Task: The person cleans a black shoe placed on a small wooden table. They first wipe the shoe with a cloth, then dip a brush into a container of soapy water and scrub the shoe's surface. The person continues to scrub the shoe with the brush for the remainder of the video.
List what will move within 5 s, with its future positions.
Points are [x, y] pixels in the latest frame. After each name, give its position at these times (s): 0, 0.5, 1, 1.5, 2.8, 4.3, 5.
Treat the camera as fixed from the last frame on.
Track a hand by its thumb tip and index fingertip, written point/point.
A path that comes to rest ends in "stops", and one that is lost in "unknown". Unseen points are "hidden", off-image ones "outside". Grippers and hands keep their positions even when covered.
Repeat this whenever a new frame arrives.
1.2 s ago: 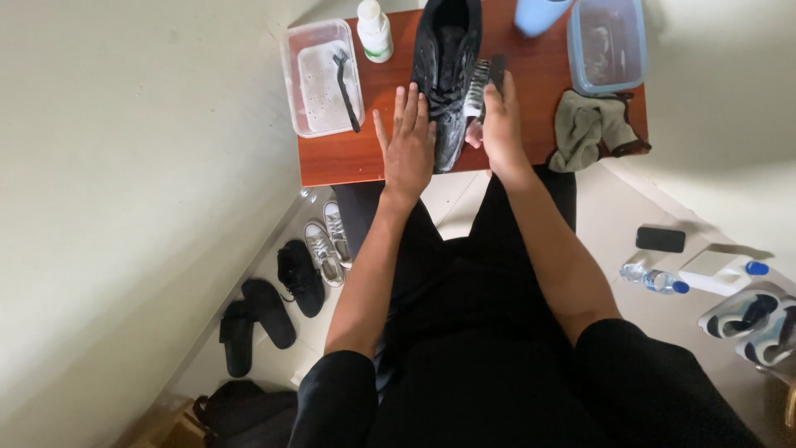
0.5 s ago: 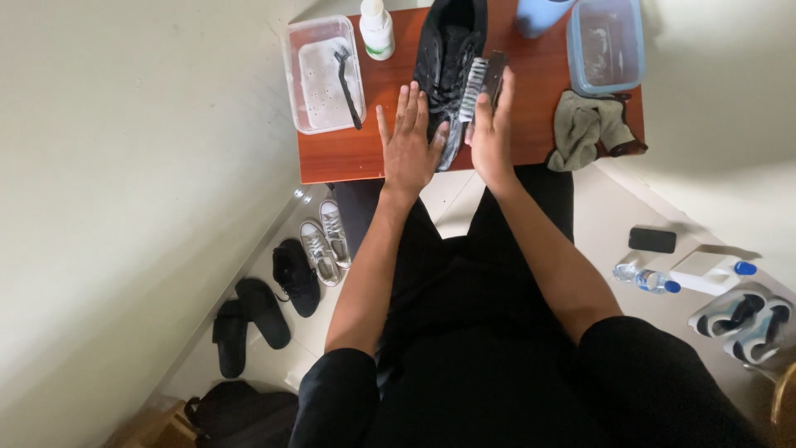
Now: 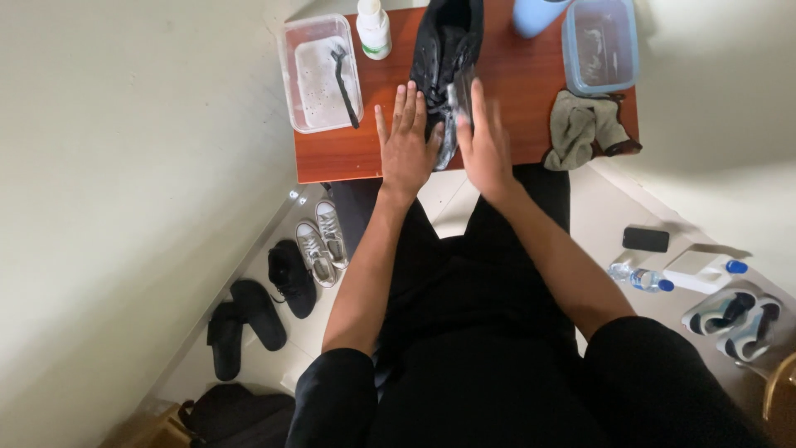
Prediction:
dark scrub brush with white bristles: [461, 100] [447, 153] [479, 111] [479, 104] [438, 147] [448, 148] [456, 158]
left hand: [442, 123]/[420, 92] [432, 121]/[422, 95] [431, 122]/[421, 98] [434, 124]/[422, 99] [416, 125]/[423, 103] [430, 130]/[420, 104] [430, 126]/[420, 104]
right hand: [460, 117]/[475, 80] [447, 186]/[452, 148] [479, 105]/[478, 92] [479, 99]/[475, 87] [440, 172]/[442, 138] [445, 167]/[455, 130] [458, 181]/[460, 143]

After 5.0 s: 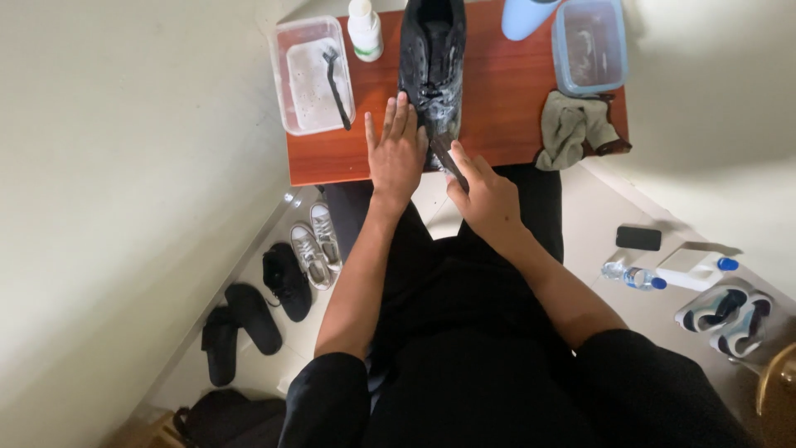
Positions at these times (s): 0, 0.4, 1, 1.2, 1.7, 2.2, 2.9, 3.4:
dark scrub brush with white bristles: [449, 158] [467, 135] [465, 143] [461, 161] [470, 150] [468, 143] [466, 140] [470, 133]
right hand: [452, 181]/[452, 143] [460, 145]/[484, 114] [450, 151]/[482, 137] [445, 167]/[478, 157] [460, 155]/[483, 146] [470, 157]/[480, 139] [464, 150]/[477, 133] [467, 143]/[492, 117]

